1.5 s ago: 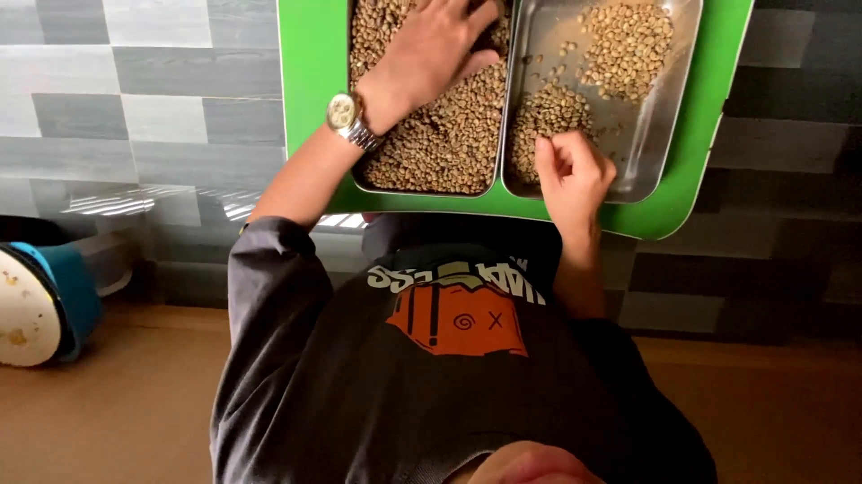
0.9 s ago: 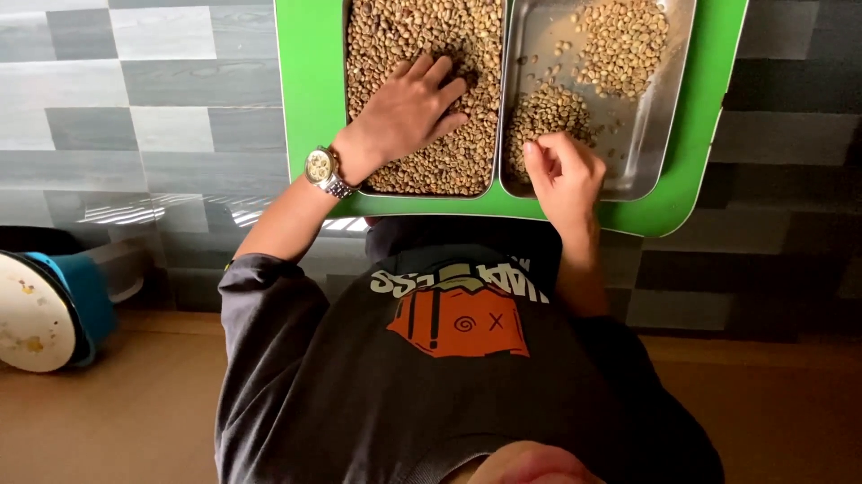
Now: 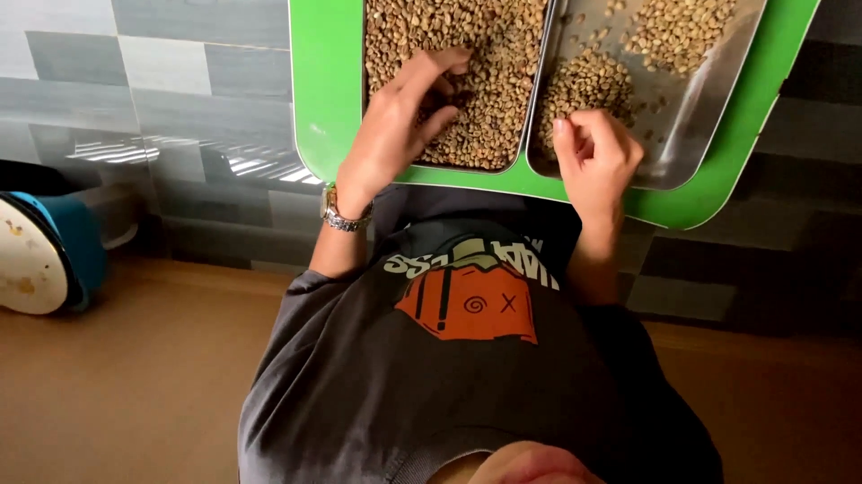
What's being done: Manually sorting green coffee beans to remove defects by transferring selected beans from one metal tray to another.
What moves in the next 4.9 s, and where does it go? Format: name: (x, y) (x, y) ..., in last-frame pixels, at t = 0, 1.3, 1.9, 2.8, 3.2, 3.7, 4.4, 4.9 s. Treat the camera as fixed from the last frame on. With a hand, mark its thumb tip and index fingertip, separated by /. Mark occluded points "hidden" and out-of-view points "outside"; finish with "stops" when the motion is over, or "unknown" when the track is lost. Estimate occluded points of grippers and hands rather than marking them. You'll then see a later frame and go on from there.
left hand: (455, 108)/(464, 62) (442, 78)/(459, 68) (455, 81)/(463, 85) (542, 151)/(554, 141) (536, 164)/(555, 144) (537, 159)/(559, 142) (542, 107)/(537, 101) (464, 90)/(459, 81)
right hand: (563, 115)/(568, 132) (561, 115)/(566, 127) (560, 114)/(565, 124) (541, 136)/(550, 137) (547, 136)/(551, 137) (585, 112)/(588, 118) (622, 122)/(613, 128) (602, 114)/(598, 123)

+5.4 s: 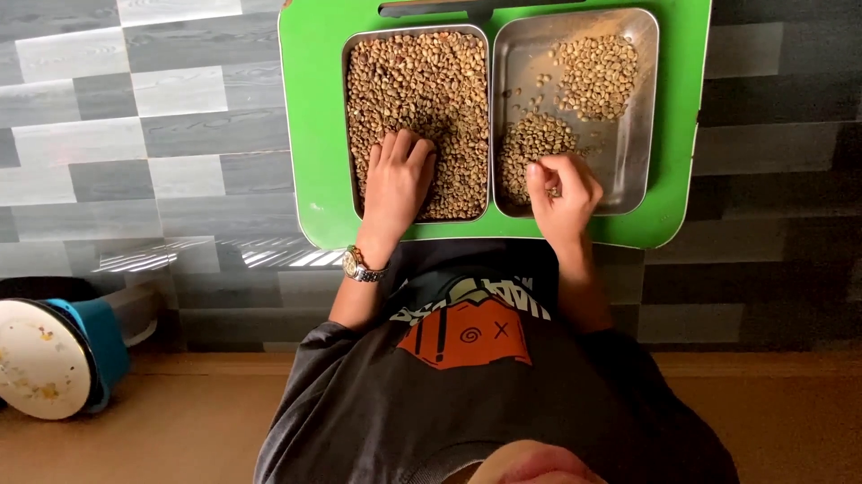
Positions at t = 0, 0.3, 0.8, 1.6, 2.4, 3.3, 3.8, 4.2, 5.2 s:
left hand: (432, 156)/(427, 153) (430, 153)/(432, 154) (427, 159)/(435, 150) (436, 156)/(436, 148) (439, 154)/(438, 152) (503, 188)/(507, 187) stops
right hand: (535, 160)/(537, 168) (531, 161)/(532, 168) (528, 160)/(531, 169) (524, 162)/(529, 170) (524, 163)/(527, 170) (505, 179)/(508, 184) (512, 176)/(511, 187) (514, 177)/(514, 183) (519, 176)/(507, 178)

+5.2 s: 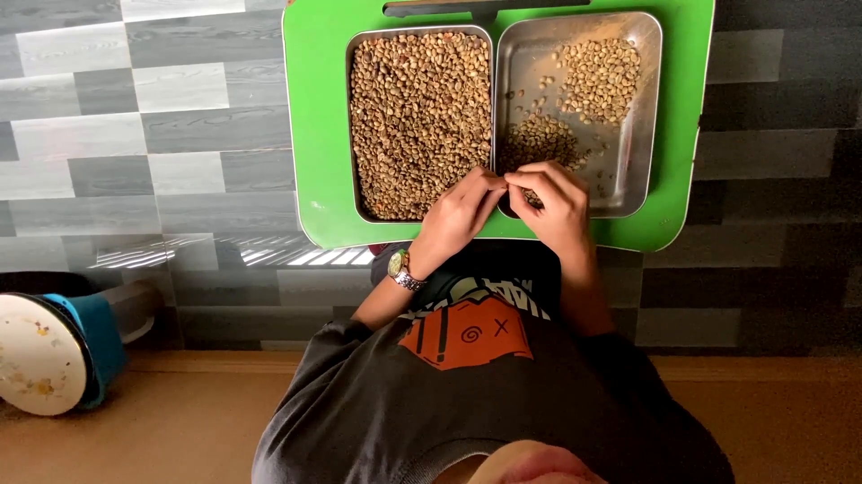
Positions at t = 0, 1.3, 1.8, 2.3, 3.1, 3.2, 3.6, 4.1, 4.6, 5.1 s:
left hand: (507, 190)/(508, 189) (506, 192)/(502, 195) (507, 190)/(502, 195) (505, 188)/(510, 187) (505, 188)/(508, 188) (506, 189)/(506, 188) (458, 163)/(451, 150) (435, 157)/(433, 146) (439, 150)/(436, 147) (455, 155)/(455, 154)
right hand: (518, 176)/(507, 178) (503, 178)/(518, 185) (504, 178)/(512, 192) (518, 171)/(518, 180) (504, 183)/(504, 182) (506, 183)/(504, 183) (530, 163)/(526, 165) (525, 164)/(522, 167) (516, 166)/(516, 171) (514, 168)/(513, 171)

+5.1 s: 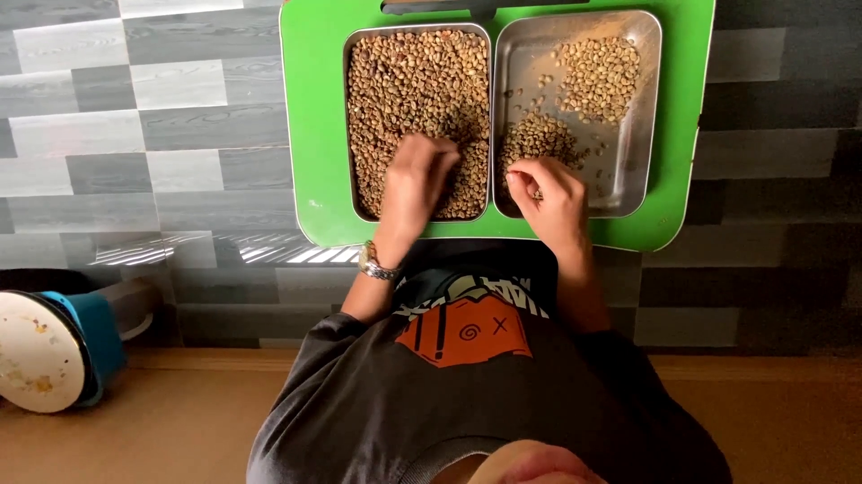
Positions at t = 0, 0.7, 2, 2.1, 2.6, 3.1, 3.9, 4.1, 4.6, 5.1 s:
green coffee bean: (457, 155) (508, 179) hidden hidden hidden hidden hidden hidden hidden hidden
green coffee bean: hidden hidden hidden hidden hidden hidden (505, 178) (516, 175) (526, 173) (529, 172)
left hand: (455, 155)/(455, 154) (505, 182)/(506, 185) (437, 122)/(422, 118) (439, 134)/(423, 127) (444, 155)/(439, 148) (442, 154)/(438, 151) (498, 183)/(500, 177) (515, 183)/(517, 176) (528, 180)/(527, 177) (527, 174)/(529, 171)
right hand: (515, 168)/(514, 172) (510, 177)/(511, 179) (539, 162)/(536, 163) (542, 160)/(541, 161) (534, 162)/(534, 165) (532, 163)/(532, 167) (512, 175)/(512, 173) (517, 172)/(516, 175) (527, 172)/(530, 170) (537, 162)/(535, 162)

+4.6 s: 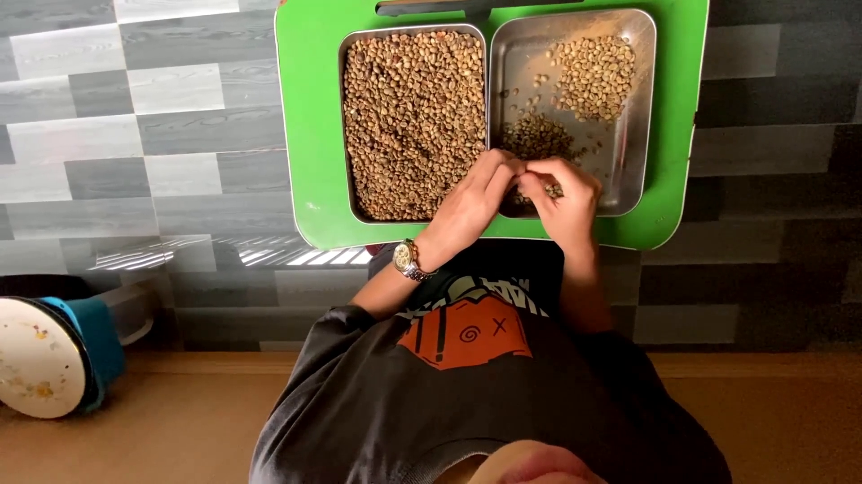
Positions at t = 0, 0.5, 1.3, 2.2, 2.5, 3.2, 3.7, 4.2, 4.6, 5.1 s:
left hand: (522, 178)/(521, 175) (522, 172)/(523, 168) (528, 175)/(520, 177) (433, 155)/(429, 153) (432, 159)/(429, 158) (429, 158)/(428, 157) (495, 182)/(494, 176) (500, 183)/(501, 175) stops
right hand: (523, 170)/(526, 167) (532, 159)/(530, 160) (542, 161)/(537, 162) (531, 162)/(529, 164) (531, 161)/(527, 166) (526, 164)/(525, 168) (496, 178)/(506, 174) (498, 176)/(504, 179) (503, 174)/(505, 178) (508, 174)/(505, 177)

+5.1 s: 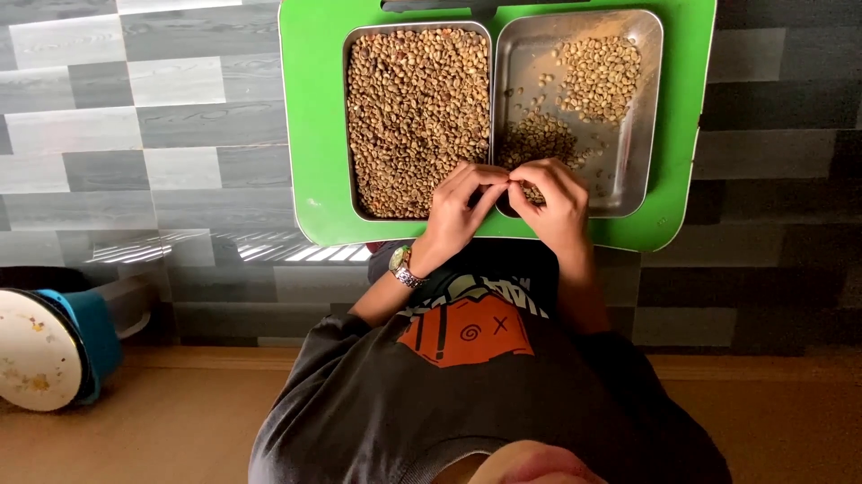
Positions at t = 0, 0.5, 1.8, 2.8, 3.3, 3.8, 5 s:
left hand: (508, 185)/(507, 181) (508, 185)/(509, 182) (497, 171)/(481, 151) (458, 178)/(441, 152) (447, 168)/(443, 163) (442, 163)/(443, 162) (440, 164)/(449, 160)
right hand: (514, 173)/(511, 177) (514, 177)/(514, 183) (541, 164)/(550, 167) (528, 167)/(532, 171) (526, 167)/(529, 173) (524, 167)/(527, 173) (520, 171)/(524, 174)

